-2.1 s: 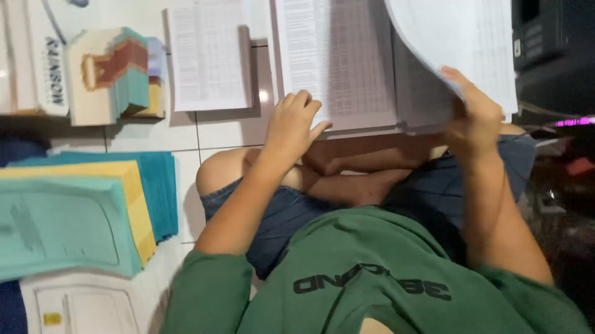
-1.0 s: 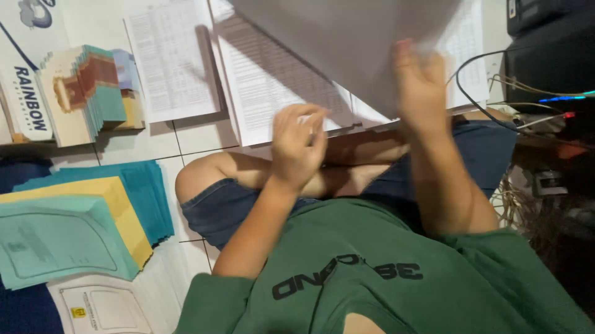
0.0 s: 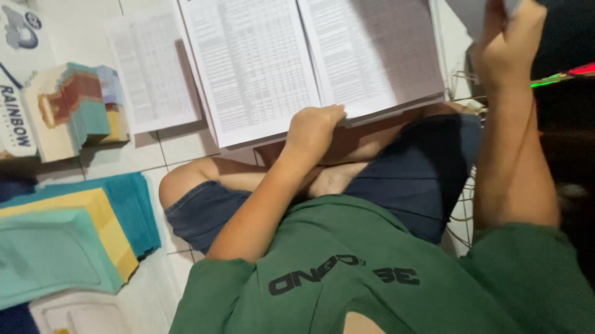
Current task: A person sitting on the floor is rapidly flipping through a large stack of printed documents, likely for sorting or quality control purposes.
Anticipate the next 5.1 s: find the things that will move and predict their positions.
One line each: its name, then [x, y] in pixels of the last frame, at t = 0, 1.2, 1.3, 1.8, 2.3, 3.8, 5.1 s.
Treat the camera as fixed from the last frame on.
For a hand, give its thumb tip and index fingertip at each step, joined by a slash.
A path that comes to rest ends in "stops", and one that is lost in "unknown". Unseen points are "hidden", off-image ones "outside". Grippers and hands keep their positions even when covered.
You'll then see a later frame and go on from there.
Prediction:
bundle of white printed sheets: [483, 9] [369, 32] [381, 27] [249, 72] [255, 39] [373, 48] [252, 58]
left hand: [328, 119]/[332, 129] [328, 110]/[327, 103] [276, 115]/[272, 103] [237, 145]/[231, 140] [221, 126]/[206, 114] [352, 131]/[327, 127] [245, 147]/[232, 142]
right hand: outside/[493, 13] [405, 95]/[383, 75] [407, 69]/[407, 75] [256, 115]/[250, 113] [273, 103]/[259, 93] [397, 100]/[368, 79] [268, 108]/[264, 103]

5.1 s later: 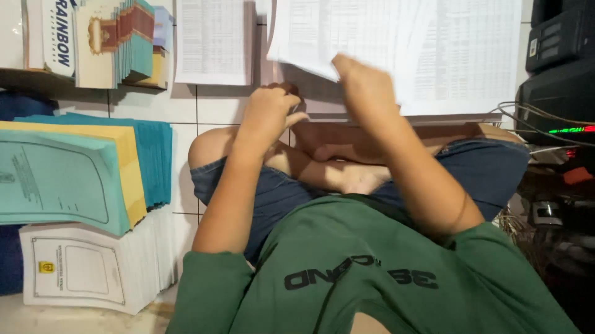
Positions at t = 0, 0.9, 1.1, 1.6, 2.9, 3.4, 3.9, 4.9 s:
bundle of white printed sheets: [349, 28] [548, 31] [490, 34] [463, 46] [337, 30] [324, 36] [328, 43] [327, 45]
left hand: [307, 117]/[296, 109] [422, 113]/[415, 97] [415, 117]/[415, 100] [413, 113]/[422, 90] [297, 106]/[299, 109] [310, 118]/[304, 105] [306, 121]/[308, 106] [278, 105]/[277, 92]
right hand: [345, 83]/[342, 77] outside/[593, 29] [504, 66]/[485, 40] [480, 108]/[451, 78] [342, 84]/[326, 78] [333, 89]/[314, 80] [338, 91]/[322, 79] [342, 97]/[323, 80]

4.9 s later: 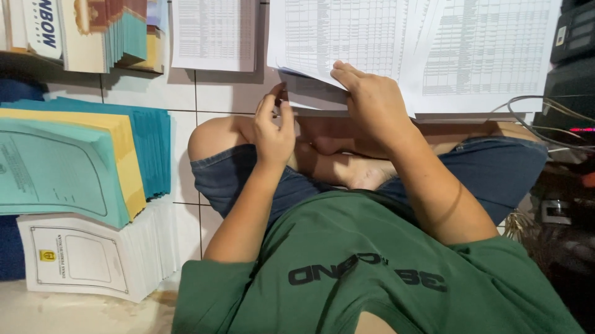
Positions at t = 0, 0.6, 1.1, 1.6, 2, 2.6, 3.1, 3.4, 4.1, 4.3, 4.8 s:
bundle of white printed sheets: [342, 35] [344, 38] [348, 41] [518, 34] [498, 33] [533, 17] [337, 34] [344, 18] [498, 32] [479, 40] [486, 28]
left hand: [286, 103]/[285, 87] [298, 106]/[291, 85] [291, 93]/[271, 73] [446, 102]/[444, 93] [438, 105]/[420, 108] [361, 96]/[352, 83] [301, 113]/[304, 112] [318, 84]/[322, 76] [431, 121]/[433, 97] [430, 109]/[450, 84] [426, 100]/[433, 90]
right hand: [356, 94]/[336, 75] [354, 91]/[336, 74] [321, 106]/[335, 72] outside [486, 88]/[481, 53] [533, 54]/[533, 56] [340, 92]/[317, 76] [358, 86]/[336, 68] [503, 82]/[494, 53] [494, 102]/[471, 76] [474, 105]/[474, 78]

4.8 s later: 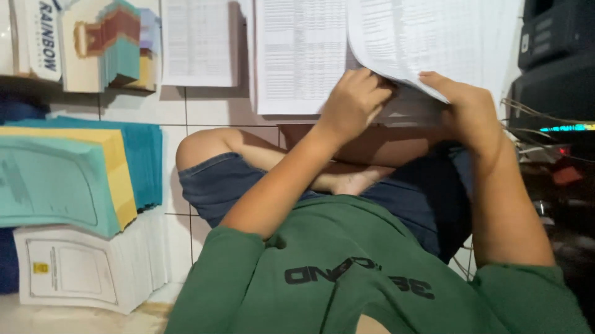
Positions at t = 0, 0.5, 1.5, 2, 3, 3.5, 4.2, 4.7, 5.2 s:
bundle of white printed sheets: [430, 37] [317, 28] [312, 35] [482, 33] [330, 15] [307, 34] [457, 29] [438, 39] [345, 13]
left hand: [383, 104]/[386, 94] [289, 115]/[280, 104] [290, 72]/[289, 73] [393, 116]/[390, 107] [293, 115]/[288, 104] [281, 90]/[283, 84] [402, 107]/[393, 103] [391, 92]/[400, 86] [289, 118]/[279, 107]
right hand: [428, 107]/[424, 82] [327, 64]/[308, 51] [313, 91]/[308, 86] [500, 49]/[498, 15] [344, 51]/[322, 29] [319, 89]/[301, 75] [485, 56]/[456, 28] [450, 102]/[430, 70] [361, 58]/[342, 28]

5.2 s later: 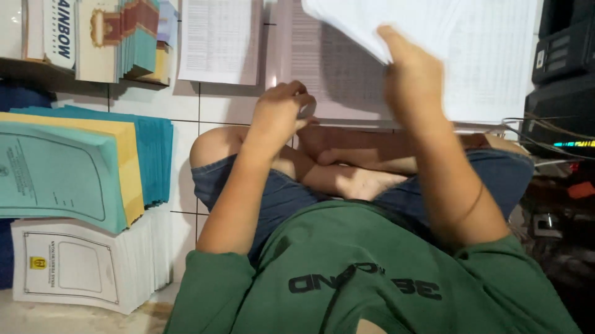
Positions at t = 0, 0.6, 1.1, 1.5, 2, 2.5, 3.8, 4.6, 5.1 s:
bundle of white printed sheets: [386, 20] [349, 36] outside [466, 53] [496, 21] [348, 41] [468, 57] [426, 48] [398, 42]
left hand: [316, 121]/[307, 109] [306, 84]/[314, 74] [433, 118]/[424, 103] [426, 103]/[427, 107] [335, 110]/[328, 89] [313, 114]/[312, 111] [428, 100]/[427, 108] [325, 104]/[321, 96] [318, 103]/[312, 102]
right hand: [397, 66]/[382, 35] [352, 92]/[347, 82] [589, 55]/[585, 24] [468, 120]/[452, 83] [483, 45]/[474, 47] [350, 97]/[334, 81] [467, 119]/[455, 84] unknown

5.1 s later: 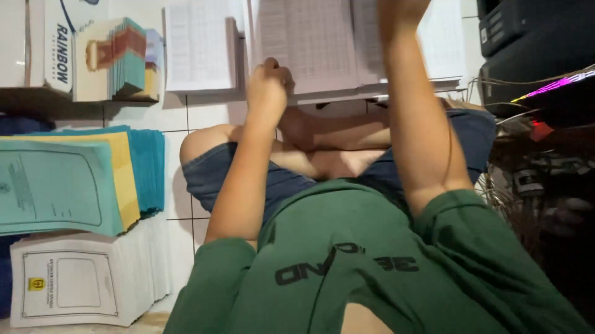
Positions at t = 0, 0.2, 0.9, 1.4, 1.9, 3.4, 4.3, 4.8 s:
bundle of white printed sheets: [344, 21] [334, 20] [320, 30] [321, 17] [311, 18] [302, 29] [308, 29] outside
left hand: [288, 86]/[282, 86] [295, 89]/[281, 87] [292, 98]/[284, 92] [285, 101]/[276, 94] [280, 98]/[278, 93] [271, 95]/[258, 89] [267, 79]/[230, 55] [359, 46]/[361, 37]

